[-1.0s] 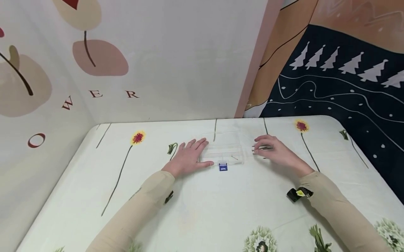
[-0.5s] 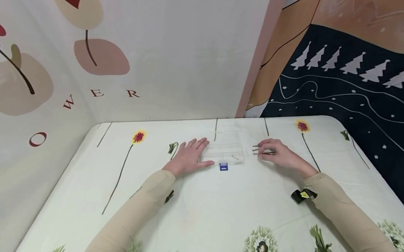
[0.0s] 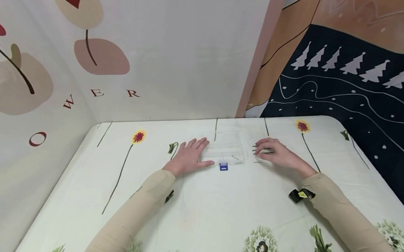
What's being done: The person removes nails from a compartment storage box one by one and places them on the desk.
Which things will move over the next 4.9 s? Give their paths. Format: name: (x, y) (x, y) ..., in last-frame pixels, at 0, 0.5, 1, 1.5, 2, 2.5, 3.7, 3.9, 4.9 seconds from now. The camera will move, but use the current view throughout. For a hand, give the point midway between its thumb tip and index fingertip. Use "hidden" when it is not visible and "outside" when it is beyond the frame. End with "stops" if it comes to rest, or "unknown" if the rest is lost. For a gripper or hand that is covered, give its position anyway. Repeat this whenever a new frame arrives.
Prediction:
right hand: (253, 156) (245, 156) (238, 157) (234, 161) (232, 165) (232, 166) (236, 162) stops

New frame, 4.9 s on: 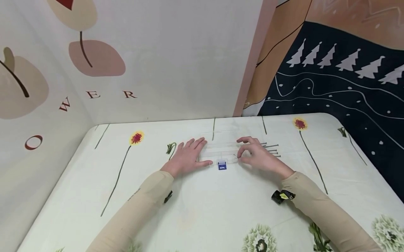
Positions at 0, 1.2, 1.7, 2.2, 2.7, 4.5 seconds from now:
small thin nail: (237, 159) (257, 155) (260, 156) (259, 157) stops
right hand: (234, 159) (254, 156) (258, 157) (257, 158) (255, 156) (233, 164)

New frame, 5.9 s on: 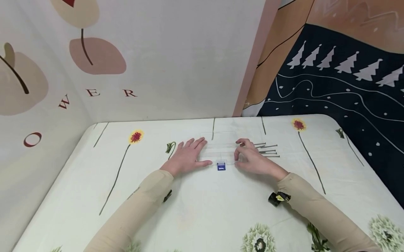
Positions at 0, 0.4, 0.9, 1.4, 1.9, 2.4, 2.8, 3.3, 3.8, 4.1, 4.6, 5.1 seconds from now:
small thin nail: (236, 162) (238, 161) (246, 158) (256, 155) (259, 156) (260, 157) (261, 158) (262, 158) hidden hidden hidden hidden
right hand: (232, 163) (235, 161) (244, 158) (253, 155) (257, 156) (258, 157) (260, 158) (259, 156) (248, 156) (240, 159) (235, 163) (234, 164)

